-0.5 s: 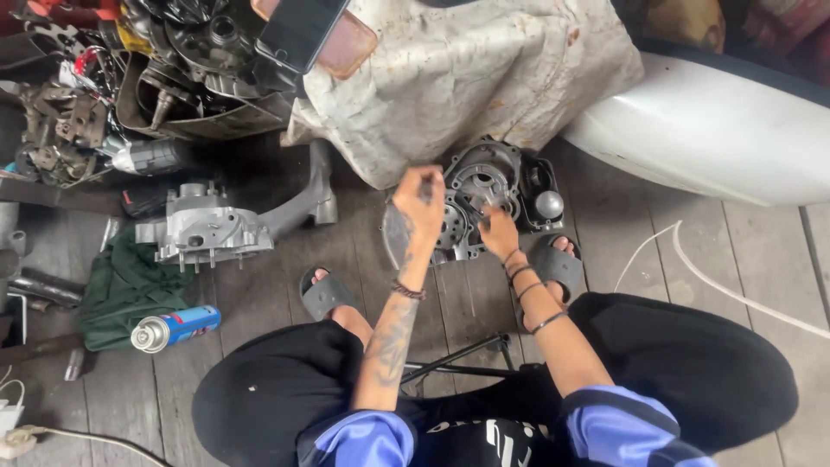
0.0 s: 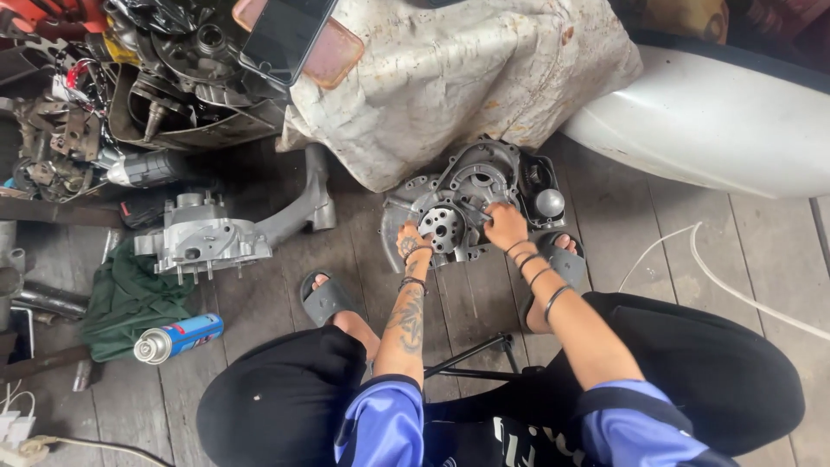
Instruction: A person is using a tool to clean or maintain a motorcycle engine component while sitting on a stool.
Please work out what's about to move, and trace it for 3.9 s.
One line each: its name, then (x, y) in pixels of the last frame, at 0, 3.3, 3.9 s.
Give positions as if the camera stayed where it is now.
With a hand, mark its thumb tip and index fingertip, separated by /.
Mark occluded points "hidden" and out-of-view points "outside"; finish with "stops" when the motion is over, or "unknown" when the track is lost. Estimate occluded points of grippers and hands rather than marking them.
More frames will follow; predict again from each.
round metal clutch plate with holes: (441, 230) (449, 263) (437, 254)
long dark curved tool: hidden (520, 282) (472, 256)
left hand: (431, 233)/(416, 227) (462, 262)/(441, 206) (452, 247)/(425, 199)
right hand: (487, 221)/(485, 214) outside (469, 262)/(481, 245)

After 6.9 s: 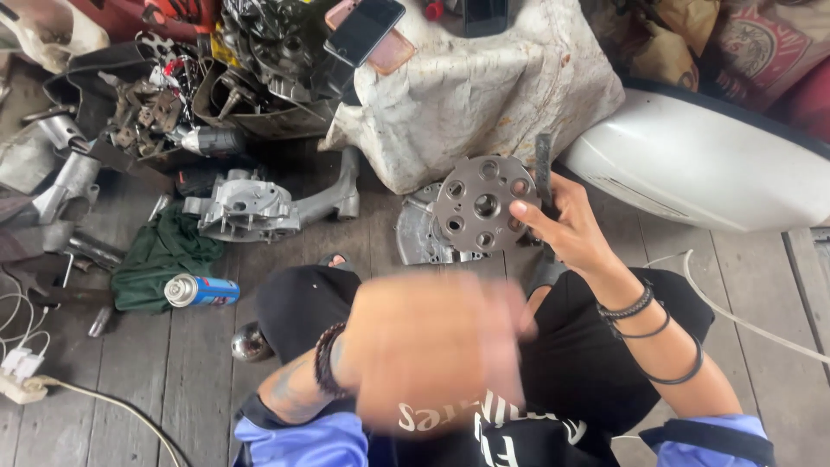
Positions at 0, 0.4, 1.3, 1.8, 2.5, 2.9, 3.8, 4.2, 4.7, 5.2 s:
round metal clutch plate with holes: (486, 205) (479, 219) (457, 229) (462, 228) (453, 212) (454, 210) (452, 214) stops
long dark curved tool: (543, 188) (536, 205) (526, 173) (534, 169) (510, 192) (507, 193) (500, 195) (519, 175) (503, 191) (516, 175)
right hand: (511, 199)/(518, 202) (513, 200)/(510, 192) (444, 223)/(486, 198) (448, 223)/(487, 196) (438, 241)/(477, 217) (436, 244)/(476, 218) (433, 247)/(471, 222) (441, 230)/(480, 206) (437, 240)/(474, 215) (439, 229)/(477, 205)

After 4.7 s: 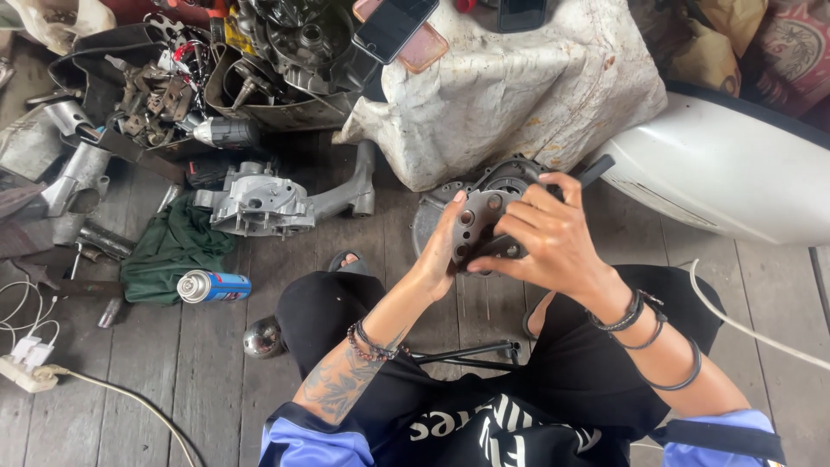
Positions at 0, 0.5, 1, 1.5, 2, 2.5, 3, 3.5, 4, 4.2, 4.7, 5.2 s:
round metal clutch plate with holes: (486, 231) (487, 233) (482, 230) (486, 232) (493, 232) (481, 245) (479, 239) (486, 243) (484, 240) (482, 241) stops
long dark curved tool: (539, 209) (555, 193) (539, 204) (563, 195) (565, 203) (556, 206) (535, 222) (576, 196) (505, 233) (502, 245) (546, 212) (566, 198)
left hand: (467, 180)/(477, 202) (464, 186)/(484, 206) (461, 187)/(489, 206) (460, 194)/(491, 211) (473, 195)/(489, 201) (461, 188)/(498, 197) (468, 189)/(496, 194) (463, 193)/(493, 200) (459, 198)/(491, 211) (471, 198)/(507, 200) (488, 204)/(511, 202) (490, 208)/(512, 208)
right hand: (467, 258)/(507, 232) (469, 247)/(510, 222) (462, 255)/(501, 231) (481, 242)/(522, 221) (485, 252)/(527, 229) (472, 251)/(513, 228) (459, 270)/(495, 245) (489, 243)/(526, 218) (497, 239)/(487, 226) (492, 245)/(481, 234) (503, 232)/(491, 226) (505, 228)/(496, 221)

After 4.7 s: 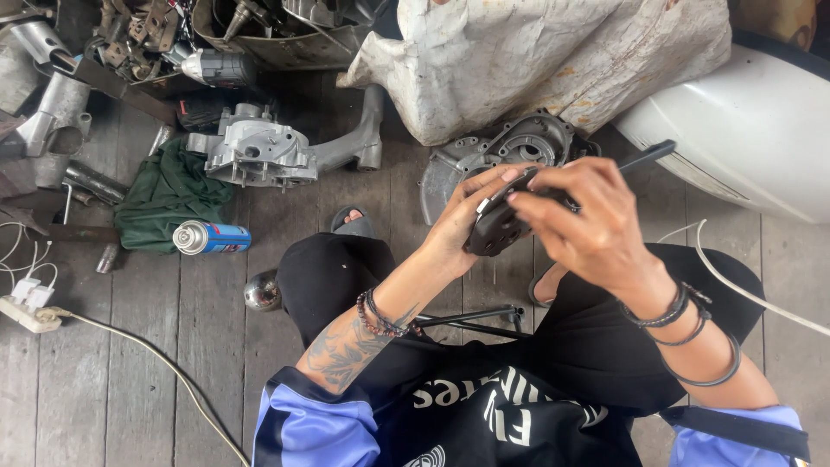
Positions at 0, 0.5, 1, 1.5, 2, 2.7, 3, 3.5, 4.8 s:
long dark curved tool: (584, 182) (610, 166) (582, 197) (599, 184) (586, 195) (615, 174) (623, 160) (623, 164) (633, 159)
left hand: (516, 168)/(542, 166) (518, 174)/(543, 174) (511, 175)/(532, 176) (520, 174)/(541, 178) (501, 185)/(524, 185) (494, 167)/(526, 175) (511, 167)/(544, 175) (520, 167)/(542, 175) (523, 177)/(546, 180)
right hand: (530, 202)/(517, 194) (532, 197)/(524, 188) (519, 207)/(510, 200) (532, 201)/(525, 193) (530, 206)/(519, 198) (544, 194)/(549, 176) (538, 188)/(565, 167) (533, 202)/(566, 174) (536, 199)/(574, 173)

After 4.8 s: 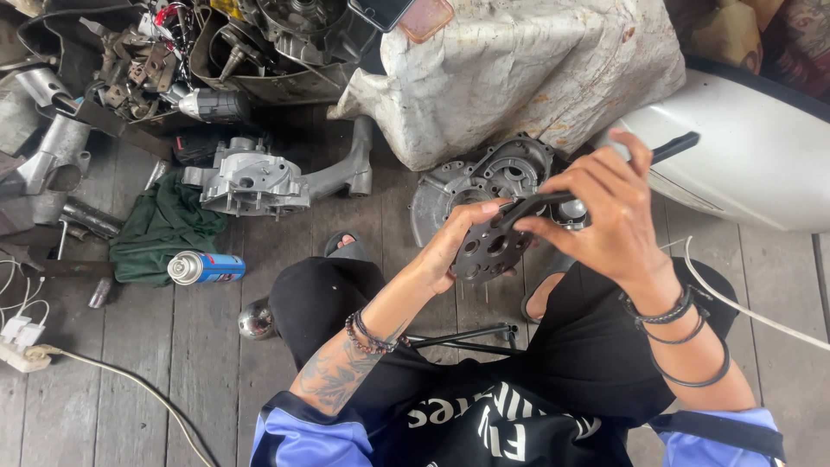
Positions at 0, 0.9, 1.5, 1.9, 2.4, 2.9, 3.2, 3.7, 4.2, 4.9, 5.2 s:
long dark curved tool: (597, 176) (591, 181) (593, 183) (592, 184) (620, 168) (600, 181) (600, 180) (608, 177) (607, 176) (615, 173) (613, 173)
left hand: (499, 197)/(523, 198) (498, 197)/(524, 202) (493, 204)/(526, 209) (494, 204)/(530, 210) (496, 204)/(531, 211) (496, 204)/(531, 211) stops
right hand: (512, 216)/(546, 191) (512, 222)/(544, 196) (511, 228)/(546, 197) (510, 232)/(544, 200) (524, 217)/(562, 187) (515, 225)/(552, 197) (514, 223)/(552, 196) (518, 221)/(555, 193) (518, 224)/(553, 194) (523, 218)/(560, 190) (522, 219)/(559, 190)

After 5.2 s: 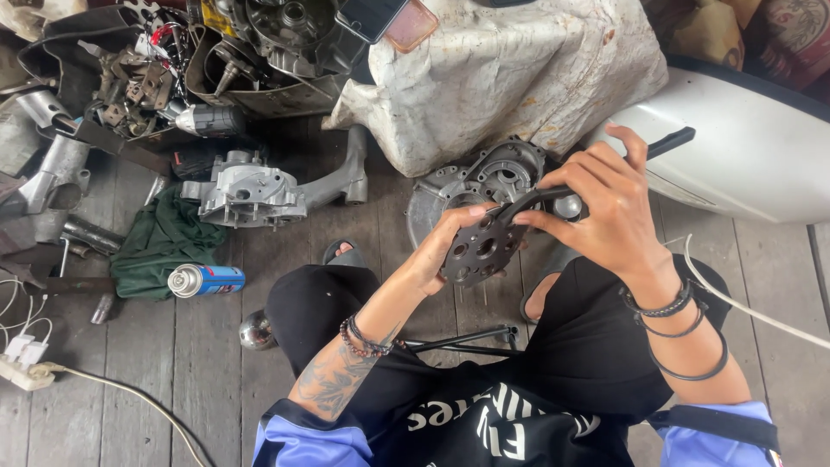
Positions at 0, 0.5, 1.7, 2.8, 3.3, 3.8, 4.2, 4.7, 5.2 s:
round metal clutch plate with holes: (484, 246) (481, 243) (477, 235) (443, 205) (446, 209) stops
long dark curved tool: (594, 171) (577, 182) (568, 190) (502, 247) (500, 252) (493, 240) (485, 253) (482, 254) (470, 255)
left hand: (485, 207)/(517, 218) (486, 208)/(517, 219) (471, 196)/(512, 195) (407, 181)/(454, 149) (411, 181)/(459, 152) (413, 182)/(461, 153) stops
right hand: (508, 219)/(544, 190) (500, 232)/(533, 201) (497, 229)/(530, 201) (481, 255)/(492, 248) (479, 257)/(490, 251) (480, 251)/(492, 245) (478, 258)/(491, 252) (474, 259)/(485, 256) (460, 260)/(471, 254)

